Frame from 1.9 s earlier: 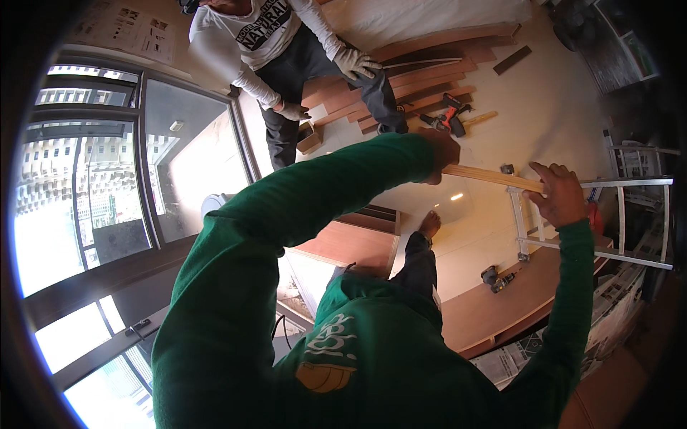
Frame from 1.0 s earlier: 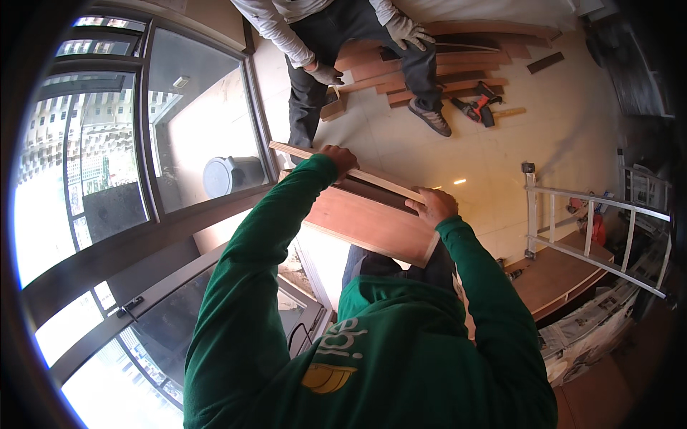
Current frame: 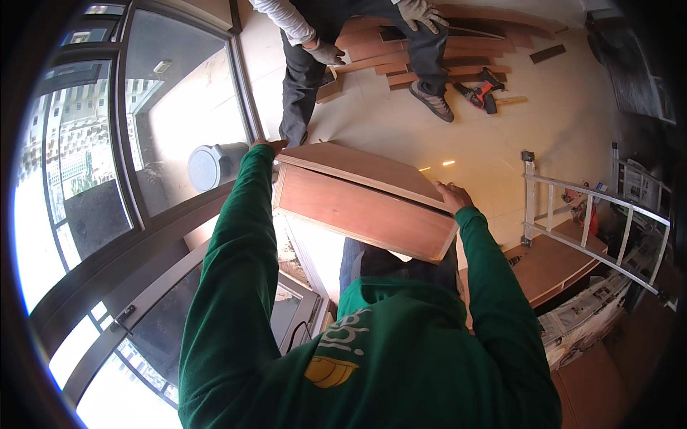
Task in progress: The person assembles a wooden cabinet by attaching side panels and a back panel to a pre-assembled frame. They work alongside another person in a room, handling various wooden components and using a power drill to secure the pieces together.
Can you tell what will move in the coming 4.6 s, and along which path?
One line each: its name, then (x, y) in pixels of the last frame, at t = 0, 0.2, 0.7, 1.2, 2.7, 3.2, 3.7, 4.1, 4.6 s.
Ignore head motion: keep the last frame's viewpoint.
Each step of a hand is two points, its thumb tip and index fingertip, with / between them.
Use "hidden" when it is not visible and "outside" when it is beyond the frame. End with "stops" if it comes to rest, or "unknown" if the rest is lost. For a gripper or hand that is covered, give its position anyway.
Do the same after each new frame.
large plywood panel: (363, 169) (365, 171) (364, 173) (386, 153) (391, 191) (390, 185) (394, 173) stops
wooden cabinet frame: (363, 214) (362, 216) (361, 230) (382, 212) (402, 266) (404, 266) (405, 236) (419, 166) (419, 166)
left hand: (283, 143)/(269, 147) (289, 145)/(296, 158) (282, 165)/(289, 168) (294, 173)/(304, 173) (343, 256)/(345, 253) (354, 244)/(350, 246) (357, 213)/(351, 219) (354, 215)/(345, 213) (356, 233)/(342, 231)
right hand: (437, 184)/(443, 190) (442, 193)/(436, 198) (440, 213)/(432, 216) (463, 181)/(461, 180) (460, 232)/(459, 232) (449, 231)/(448, 230) (445, 201)/(448, 201) (442, 199)/(451, 193) (443, 217)/(454, 211)

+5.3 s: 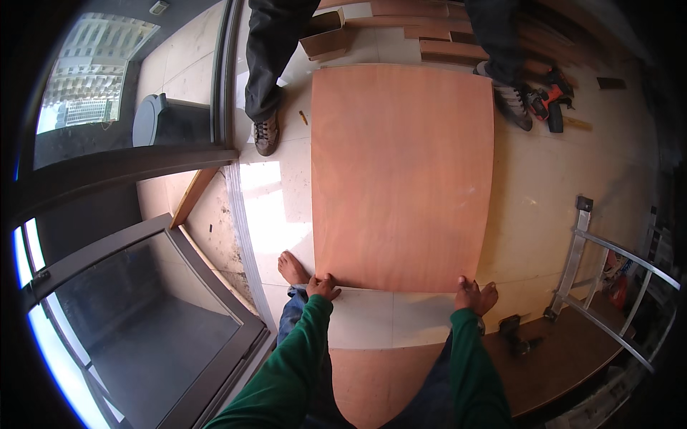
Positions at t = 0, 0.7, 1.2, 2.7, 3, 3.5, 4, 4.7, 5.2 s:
grey and yellow cordless drill: (517, 339) (517, 339) (517, 339) (517, 339) (515, 336) (554, 251) (545, 194) (549, 207) (549, 207)
left hand: (328, 275)/(324, 274) (356, 338)/(340, 311) (324, 410)/(327, 400) outside/(353, 420) outside/(396, 428) outside (354, 303)/(342, 288) (323, 264)/(320, 256) (315, 267)/(313, 256)
right hand: (465, 281)/(482, 282) (449, 290)/(472, 287) outside/(352, 426) (501, 336)/(506, 339) (500, 332)/(499, 334) (539, 261)/(552, 262) (544, 201)/(558, 198) (471, 219)/(477, 225) (473, 221)/(478, 223)

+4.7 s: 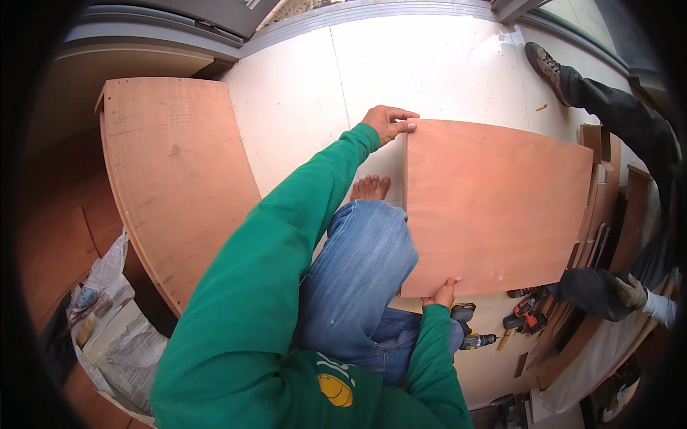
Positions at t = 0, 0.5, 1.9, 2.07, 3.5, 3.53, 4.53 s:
large plywood panel: (496, 206) (496, 202) (480, 201) (496, 193) (494, 168) (495, 167) (490, 178)
left hand: (416, 127)/(416, 119) (418, 119)/(422, 112) (404, 98)/(401, 94) (405, 86)/(398, 83) (538, 111)/(519, 91) (538, 109)/(519, 89) (517, 119)/(511, 100)
right hand: (461, 276)/(443, 276) (463, 280)/(449, 279) (472, 280)/(478, 278) (470, 279)/(474, 279) (510, 273)/(511, 279) (511, 271)/(511, 277) (512, 266)/(514, 272)

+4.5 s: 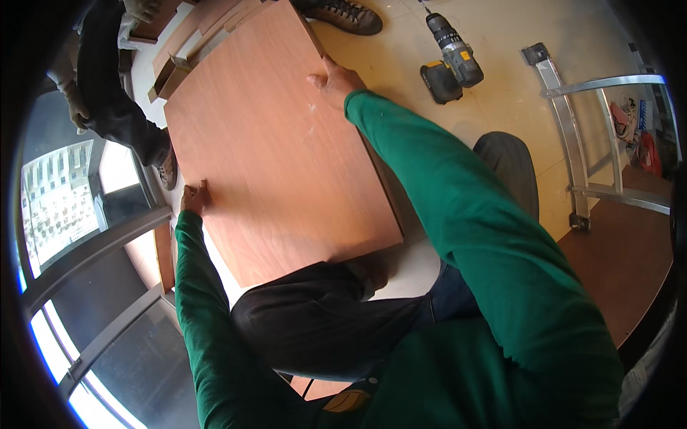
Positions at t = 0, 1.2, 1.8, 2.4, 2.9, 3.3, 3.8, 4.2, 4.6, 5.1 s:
large plywood panel: (274, 145) (273, 165) (272, 154) (268, 139) (263, 136) (266, 135) (267, 135) (265, 145) stops
left hand: (202, 185)/(198, 194) (236, 274)/(240, 274) (237, 273)/(242, 274) (206, 218)/(202, 225) (196, 195)/(202, 200) (200, 192)/(206, 205) (199, 192)/(205, 204) (208, 198)/(201, 200) (227, 236)/(223, 235) (227, 242)/(227, 239)
right hand: (309, 79)/(325, 58) (370, 190)/(382, 191) (377, 211)/(387, 211) (331, 108)/(363, 95) (328, 101)/(337, 86) (331, 100)/(340, 84) (331, 100)/(340, 83) (332, 100)/(342, 86) (336, 99)/(346, 81) (344, 94)/(353, 83)

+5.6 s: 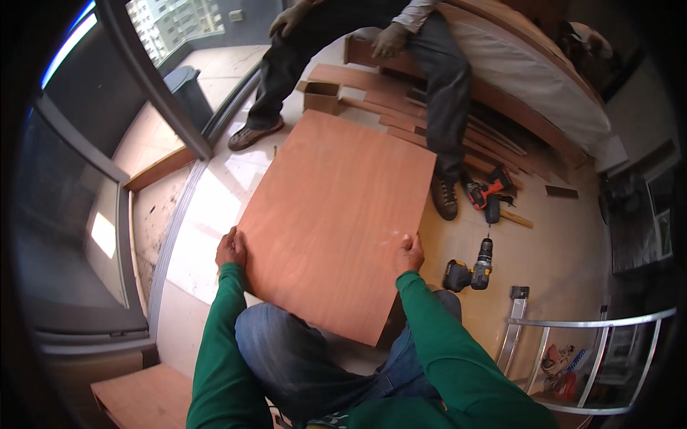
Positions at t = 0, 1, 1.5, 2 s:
large plywood panel: (333, 217) (309, 219) (303, 214) (303, 214)
left hand: (237, 233)/(234, 229) (254, 236)/(242, 246) (258, 242)/(247, 250) (261, 237)/(251, 245)
right hand: (407, 236)/(414, 233) (291, 228)/(329, 196) (293, 240)/(329, 202) (293, 241)/(330, 206)

